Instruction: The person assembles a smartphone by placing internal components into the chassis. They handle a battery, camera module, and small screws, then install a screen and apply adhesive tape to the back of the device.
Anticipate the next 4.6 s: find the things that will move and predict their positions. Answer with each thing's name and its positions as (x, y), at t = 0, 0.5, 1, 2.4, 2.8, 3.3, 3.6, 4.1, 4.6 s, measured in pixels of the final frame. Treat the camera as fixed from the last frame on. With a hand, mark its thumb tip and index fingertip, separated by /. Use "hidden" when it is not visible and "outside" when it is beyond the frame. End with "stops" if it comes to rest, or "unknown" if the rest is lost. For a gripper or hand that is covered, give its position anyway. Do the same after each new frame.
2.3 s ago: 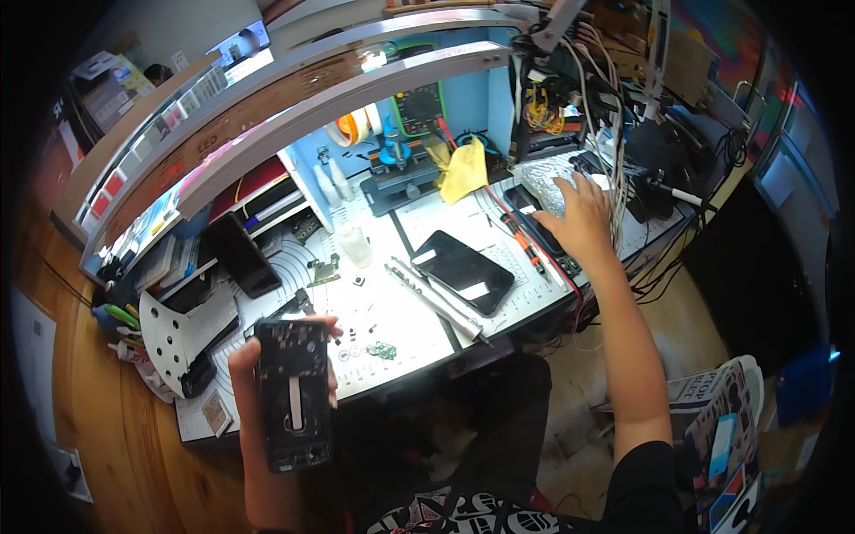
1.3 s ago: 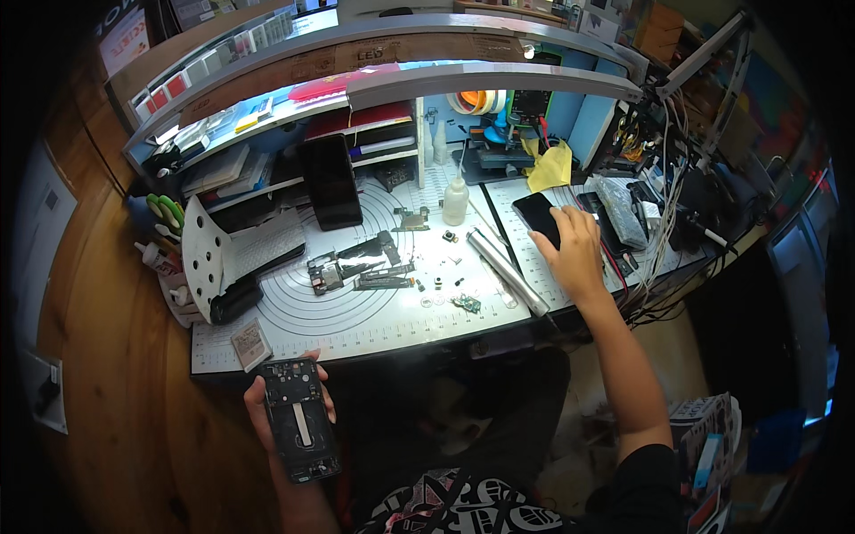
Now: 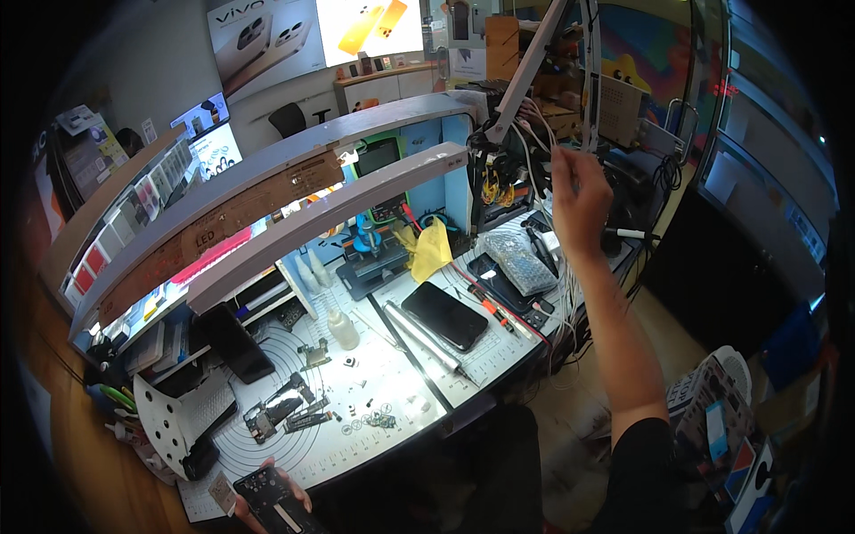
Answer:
black phone chassis with silver strip: (279, 507) (291, 509) (294, 501) (301, 498) stops
left hand: (231, 491)/(262, 455) (237, 496)/(274, 453) (239, 489)/(260, 444) (319, 529)/(267, 477) (320, 527)/(267, 478) (323, 522)/(268, 477) (318, 522)/(268, 475) stops
right hand: (557, 157)/(557, 153) (551, 66)/(559, 58) (624, 228)/(623, 209) (326, 488)/(313, 480) (322, 490)/(313, 482) (324, 493)/(316, 484) (331, 499)/(314, 484) (336, 509)/(310, 484) (328, 502)/(312, 486)

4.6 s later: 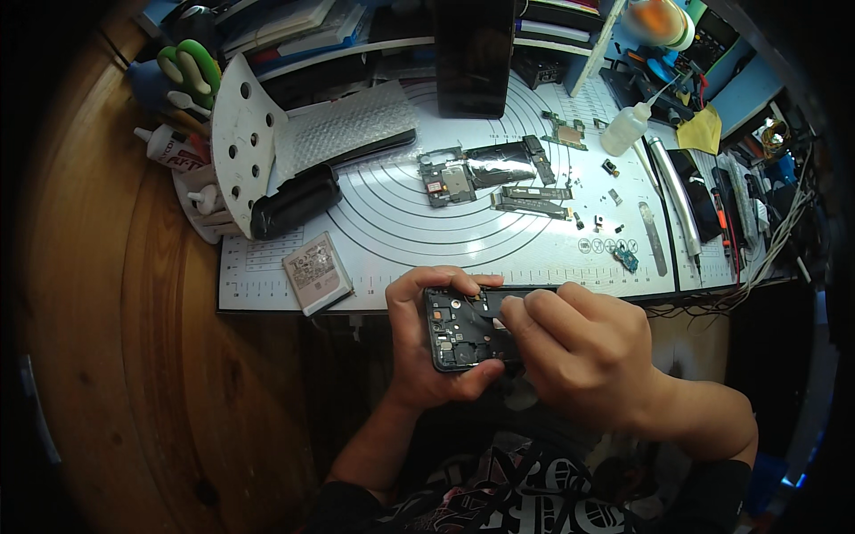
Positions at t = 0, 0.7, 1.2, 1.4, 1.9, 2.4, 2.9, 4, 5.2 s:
black phone chassis with silver strip: (497, 327) (502, 326) (506, 329) (507, 328) (516, 328) (520, 324) (516, 319) (684, 274) (716, 395)
curved tweezers: (492, 312) (502, 295) (506, 295) (505, 295) (570, 255) (597, 266) (596, 343) (695, 342) (708, 450)
tiny black and gold phone component: (478, 296) (478, 294) (481, 296) (482, 295) (551, 248) stops
left hand: (503, 376)/(441, 269) (506, 370)/(436, 263) (500, 364)/(426, 257) (500, 365)/(428, 257) (496, 375)/(436, 265) (493, 381)/(445, 271) (490, 399)/(458, 271) (497, 413)/(454, 255) (687, 376)/(692, 354)
right hand: (537, 351)/(530, 318) (536, 318)/(528, 291) (536, 321)/(534, 297) (533, 319)/(533, 297) (595, 275)/(590, 254) (617, 282)/(610, 263) (576, 348)/(578, 329) (680, 338)/(674, 332) (707, 445)/(716, 441)

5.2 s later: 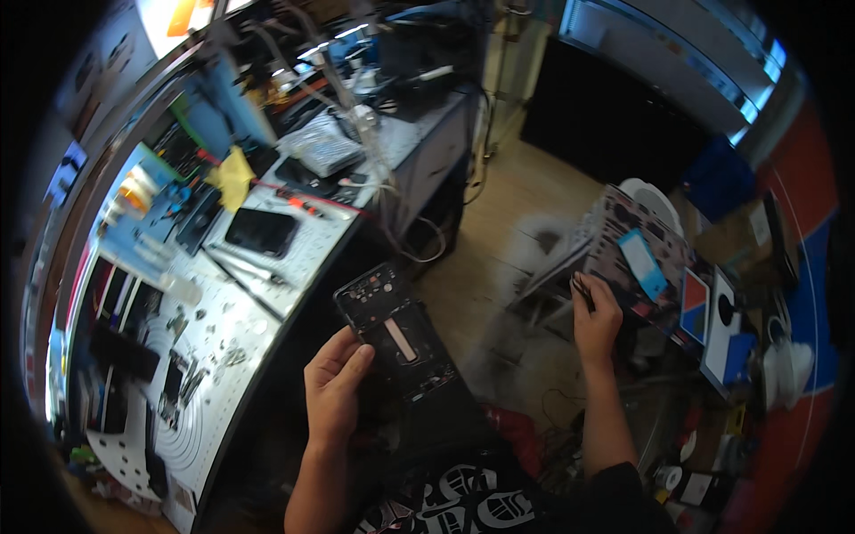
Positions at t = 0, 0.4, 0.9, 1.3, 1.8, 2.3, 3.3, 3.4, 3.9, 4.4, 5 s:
black phone chassis with silver strip: (395, 335) (579, 280) (632, 268) stops
curved tweezers: (584, 292) (657, 283) (560, 234) (405, 177) hidden hidden hidden hidden hidden hidden hidden
blue-edged adhesive sheet: (643, 263) (666, 270) (673, 270) (672, 277) stops
yellow rubber band: hidden hidden hidden hidden hidden (288, 208) (331, 348) (338, 330) hidden hidden hidden
replacement phone screen with frame: hidden hidden hidden hidden hidden (293, 228) (330, 404) (350, 418) (251, 280) (262, 247) (296, 374)
bubble wrap sleeve: (321, 143) (321, 143) (321, 143) (321, 143) (336, 142) (295, 224) (329, 400) (350, 415) (248, 276) (259, 243) (282, 370)
left hand: (369, 349)/(371, 319) (563, 266)/(561, 251) (619, 257)/(619, 250) (320, 146)/(323, 147) (314, 138)/(308, 147) (296, 244)/(283, 208) (311, 430)/(313, 357) (326, 444)/(336, 378) (252, 298)/(240, 276) (252, 250)/(252, 235) (254, 372)/(299, 338)
right hand: (576, 291)/(581, 276) (650, 278)/(659, 272) (672, 283)/(680, 272) (406, 176)/(403, 162) (336, 129)/(328, 124) (313, 193)/(320, 199) (357, 304)/(355, 291) (343, 302)/(343, 289) (325, 148)/(327, 151) (331, 146)/(333, 159) (275, 305)/(263, 293)

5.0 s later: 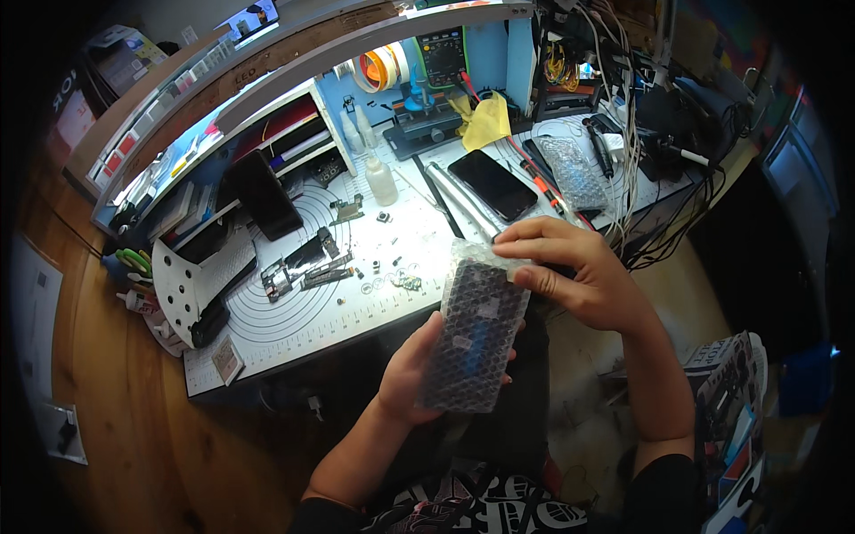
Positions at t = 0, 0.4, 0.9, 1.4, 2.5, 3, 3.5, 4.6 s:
replacement phone screen with frame: (473, 336) (454, 399) (476, 427) (657, 340) (476, 369) (436, 391) (411, 422) (424, 397)
bubble wrap sleeve: (474, 328) (454, 398) (468, 432) (482, 302) (569, 180) stops
left hand: (433, 311)/(493, 306) (423, 378)/(476, 358) (437, 423)/(492, 406) (469, 302)/(483, 277) (474, 416)/(454, 351) (392, 416)/(393, 369) (375, 439)/(376, 396) (380, 438)/(386, 386)
right hand: (519, 270)/(506, 250) (516, 359)/(500, 349) (535, 393)/(533, 385) (711, 331)/(700, 331) (529, 351)/(511, 324) (471, 395)/(459, 378) (447, 423)/(434, 404) (470, 386)/(448, 375)

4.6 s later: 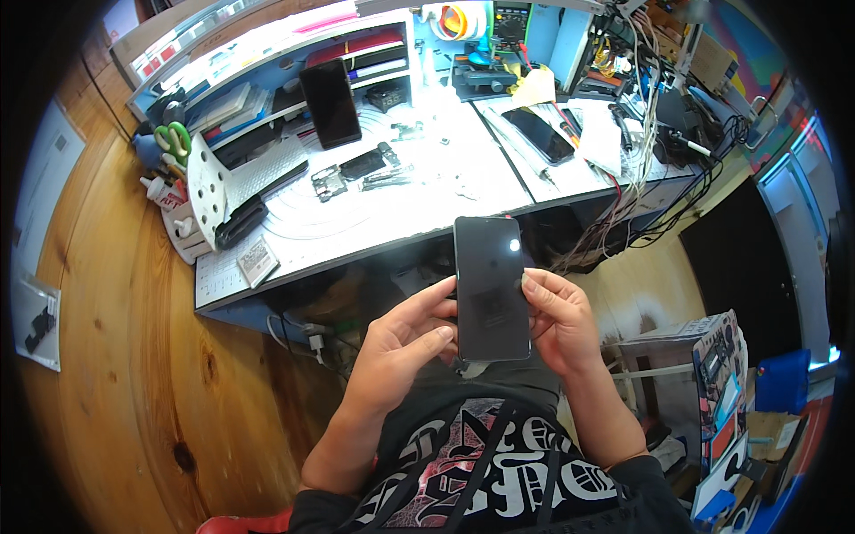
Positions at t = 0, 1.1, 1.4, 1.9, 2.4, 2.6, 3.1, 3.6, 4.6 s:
replacement phone screen with frame: (492, 288) (475, 249) (475, 245) (471, 251) (453, 272) (433, 270) (419, 256) (427, 242) (447, 289)
bubble wrap sleeve: (601, 139) (601, 139) (601, 139) (601, 139) (601, 139) (569, 133) (535, 140) stops
replacement phone screen with frame: hidden hidden hidden hidden hidden hidden (632, 141) (467, 278) (463, 319)
bubble wrap sleeve: hidden hidden hidden hidden hidden (607, 117) (635, 134) (474, 253) (468, 299)
left hand: (446, 329)/(453, 278) (433, 292)/(436, 247) (432, 291)/(435, 244) (465, 305)/(431, 239) (470, 306)/(476, 262) (453, 299)/(453, 248) (450, 275)/(442, 230) (416, 250)/(483, 245) (425, 310)/(488, 324)
right hand: (533, 279)/(511, 272) (511, 243)/(492, 237) (510, 240)/(491, 235) (497, 257)/(486, 244) (624, 157)/(629, 156) (600, 154)/(620, 164) (638, 147)/(640, 152) (490, 313)/(491, 290) (510, 280)/(513, 273)

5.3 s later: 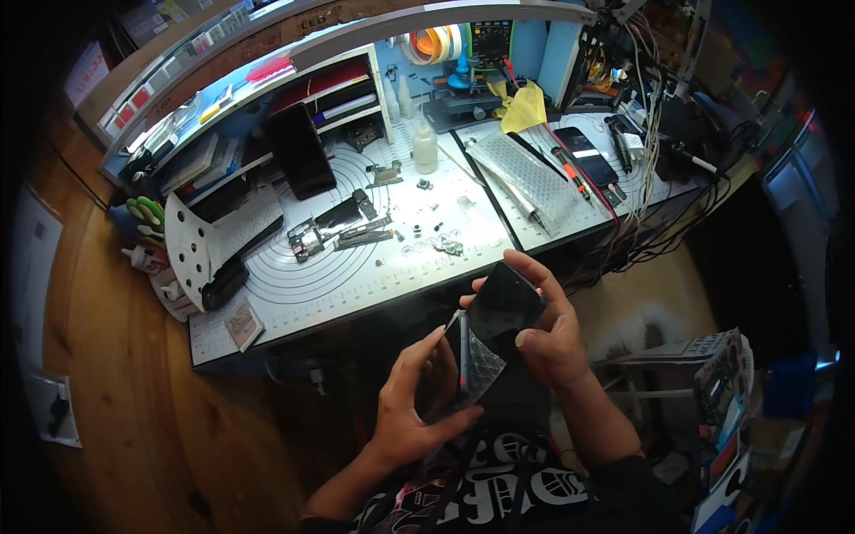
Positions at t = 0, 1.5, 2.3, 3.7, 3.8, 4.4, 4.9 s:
replacement phone screen with frame: (445, 370) (465, 390) (439, 360) (333, 339) (331, 338) (352, 348) (373, 349)
replacement phone screen with frame: (497, 320) (537, 308) (477, 328) (583, 212) (618, 174) (588, 154) (588, 154)
bubble wrap sleeve: (478, 370) (492, 367) (457, 362) (582, 211) (617, 171) (587, 153) (587, 153)
left hand: (476, 411)/(441, 332) (473, 423)/(443, 345) (469, 397)/(441, 338) (333, 353)/(360, 304) (308, 347)/(356, 312) (308, 334)/(365, 312) (328, 322)/(380, 301)
right hand: (518, 338)/(508, 251) (595, 309)/(559, 236) (490, 354)/(488, 273) (616, 236)/(608, 219) (640, 192)/(635, 184) (629, 162)/(641, 167) (464, 231)/(459, 217)

